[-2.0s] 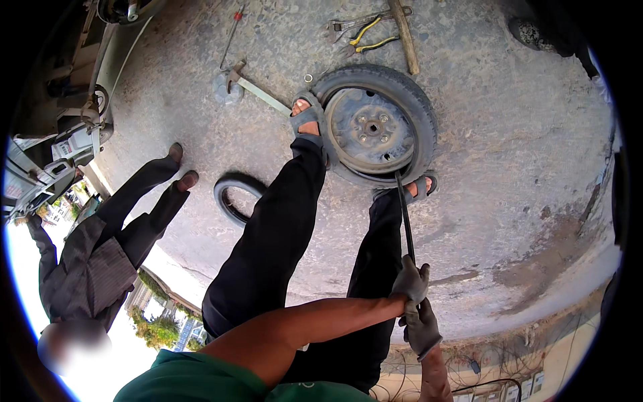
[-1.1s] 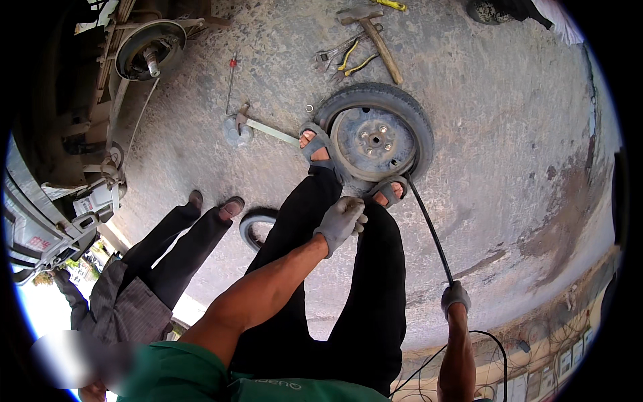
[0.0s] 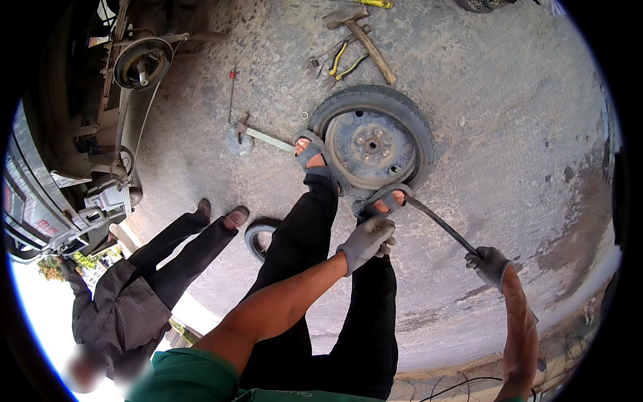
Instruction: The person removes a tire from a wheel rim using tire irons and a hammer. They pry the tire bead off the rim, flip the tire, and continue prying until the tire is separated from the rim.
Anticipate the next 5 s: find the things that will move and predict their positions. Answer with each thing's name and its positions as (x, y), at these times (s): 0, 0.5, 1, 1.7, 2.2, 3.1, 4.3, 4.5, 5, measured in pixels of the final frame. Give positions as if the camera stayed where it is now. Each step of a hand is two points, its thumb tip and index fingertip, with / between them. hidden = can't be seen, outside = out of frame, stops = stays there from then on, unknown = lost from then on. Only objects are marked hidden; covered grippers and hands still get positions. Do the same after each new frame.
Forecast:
long black tire iron: (445, 227) (383, 189) (375, 172) (371, 185) (345, 185) (308, 65) (362, 34) (337, 70) (401, 55)
left hand: (392, 227)/(394, 227) (379, 154)/(383, 160) (367, 142)/(371, 145) (364, 134)/(370, 141) (358, 143)/(361, 158) (299, 70)/(312, 82) (373, 42)/(364, 51) (350, 69)/(347, 73) (420, 80)/(412, 86)
right hand: (465, 253)/(466, 260) (401, 235)/(393, 250) (397, 221)/(390, 233) (384, 222)/(375, 241) (358, 184)/(352, 190) (307, 34)/(273, 27) (364, 185)/(342, 173) (389, 183)/(367, 171) (387, 175)/(360, 163)

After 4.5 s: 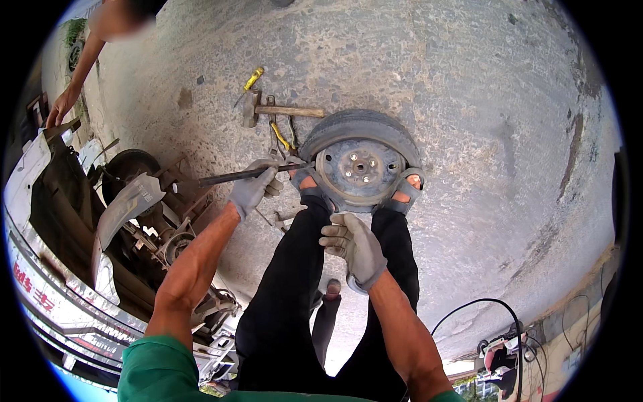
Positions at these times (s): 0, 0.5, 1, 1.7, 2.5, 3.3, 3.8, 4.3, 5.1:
long black tire iron: (266, 171) (253, 161) (340, 209) (348, 187) (346, 182) (370, 217) (427, 216) (454, 191) (448, 192)
left hand: (271, 163)/(276, 162) (275, 160)/(286, 158) (324, 224)/(335, 218) (325, 208)/(324, 210) (323, 199)/(317, 205) (372, 223)/(372, 239) (431, 209)/(441, 216) (444, 173)/(454, 176) (477, 187)/(476, 208)
right hand: (351, 216)/(332, 220) (353, 205)/(333, 211) (363, 182)/(350, 185) (357, 178)/(346, 180) (357, 171)/(344, 174) (385, 177)/(373, 187) (448, 193)/(436, 194) (485, 223)/(492, 198) (509, 336)/(506, 320)

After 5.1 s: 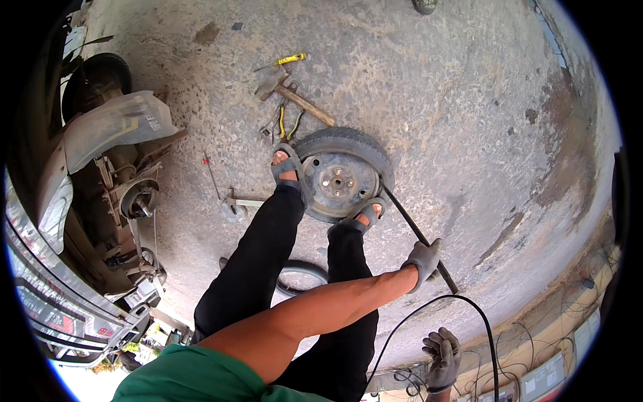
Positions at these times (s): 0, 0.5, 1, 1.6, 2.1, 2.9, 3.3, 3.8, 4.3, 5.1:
long black tire iron: (416, 231) (435, 218) (442, 204) (419, 216) (467, 221) (342, 181) (319, 208) (316, 338) hidden hidden
left hand: (441, 236)/(431, 249) (461, 222)/(456, 238) (458, 198)/(459, 216) (438, 220)/(440, 232) (495, 223)/(495, 228) (362, 175)/(365, 174) (352, 211)/(364, 207) (369, 341)/(386, 327) unknown
right hand: (450, 338)/(445, 329) (481, 242)/(453, 249) (480, 210)/(464, 213) (442, 248)/(437, 239) (520, 266)/(510, 241) (425, 371)/(423, 368) outside/(395, 398) (487, 383)/(488, 367) unknown

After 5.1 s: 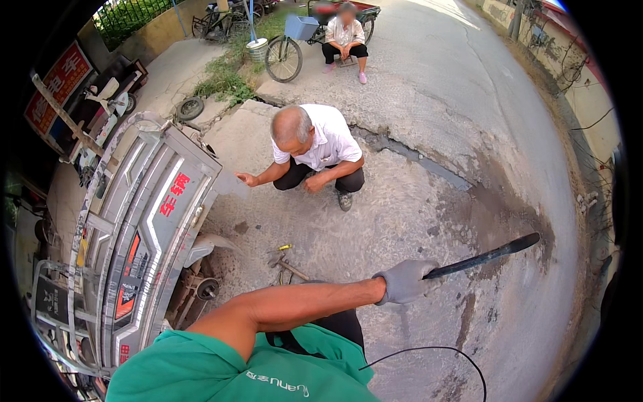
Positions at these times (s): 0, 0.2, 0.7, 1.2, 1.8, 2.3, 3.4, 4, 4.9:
long black tire iron: (437, 272) (385, 252) (271, 232) (260, 252) (329, 246) (341, 318) (333, 326) stops
left hand: (439, 282)/(433, 280) (390, 261)/(392, 258) (286, 234)/(290, 234) (280, 255)/(285, 254) (338, 243)/(343, 242) (340, 307)/(345, 308) (332, 318)/(337, 321) stops
right hand: (399, 360)/(400, 354) (385, 400)/(388, 396) (395, 261)/(373, 262) (474, 356)/(473, 358) (436, 319)/(436, 316) (371, 348)/(371, 353) (357, 352)/(357, 357) (354, 352)/(355, 358) (356, 346)/(357, 352)

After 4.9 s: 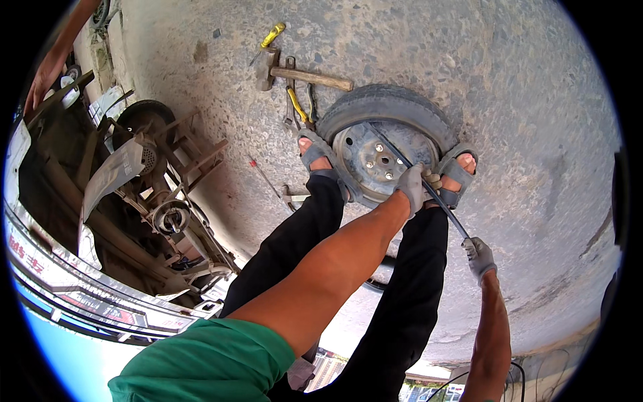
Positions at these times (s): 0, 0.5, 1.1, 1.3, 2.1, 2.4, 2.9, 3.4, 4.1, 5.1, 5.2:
long black tire iron: (423, 182) (403, 207) (344, 212) (327, 201) (261, 86) (267, 67) (263, 88) (399, 33) (255, 121) (259, 108) (237, 121)
left hand: (420, 165)/(428, 173) (403, 172)/(412, 186) (370, 173)/(375, 189) (364, 168)/(366, 186) (269, 92)/(298, 109) (289, 50)/(303, 76) (252, 68)/(269, 80) (423, 33)/(406, 44) (239, 99)/(256, 107) (291, 75)/(296, 105) (259, 80)/(263, 124)
right hand: (465, 242)/(465, 249) (437, 294)/(424, 313) (319, 306)/(299, 313) (285, 289)/(265, 297) (176, 50)/(146, 69) (209, 121)/(182, 137) (355, 218)/(325, 215) (374, 218)/(345, 212) (480, 204)/(457, 192) (423, 26)/(418, 21) (424, 86)/(417, 75)

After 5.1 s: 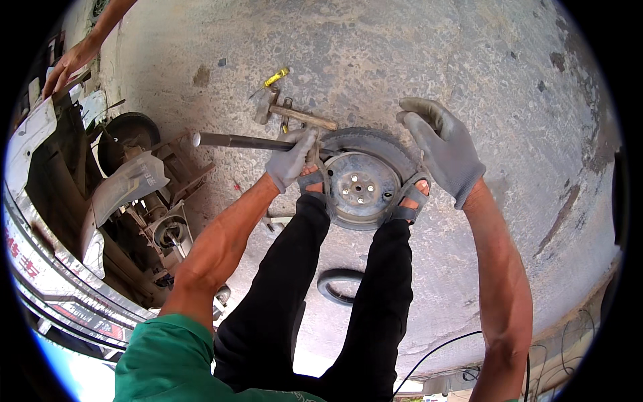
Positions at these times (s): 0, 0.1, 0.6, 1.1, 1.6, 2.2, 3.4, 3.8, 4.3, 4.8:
long black tire iron: (286, 147) (279, 157) (345, 227) (408, 248) (414, 250) (426, 241) (316, 267) (308, 261) (314, 248) (326, 226)
left hand: (313, 126)/(313, 148) (300, 131)/(296, 161) (365, 234)/(350, 226) (400, 237)/(403, 220) (407, 223)/(426, 233) (412, 200)/(424, 209) (321, 271)/(332, 268) (320, 272)/(324, 267) (343, 282)/(344, 281) (359, 271)/(360, 269)
right hand: (409, 118)/(405, 108) (403, 149)/(398, 139) (408, 241)/(367, 249) (408, 323)/(419, 292) (420, 323)/(424, 295) (437, 284)/(433, 267) (373, 332)/(366, 314) (380, 305)/(366, 292) (344, 288)/(342, 289) (384, 147)/(393, 141)

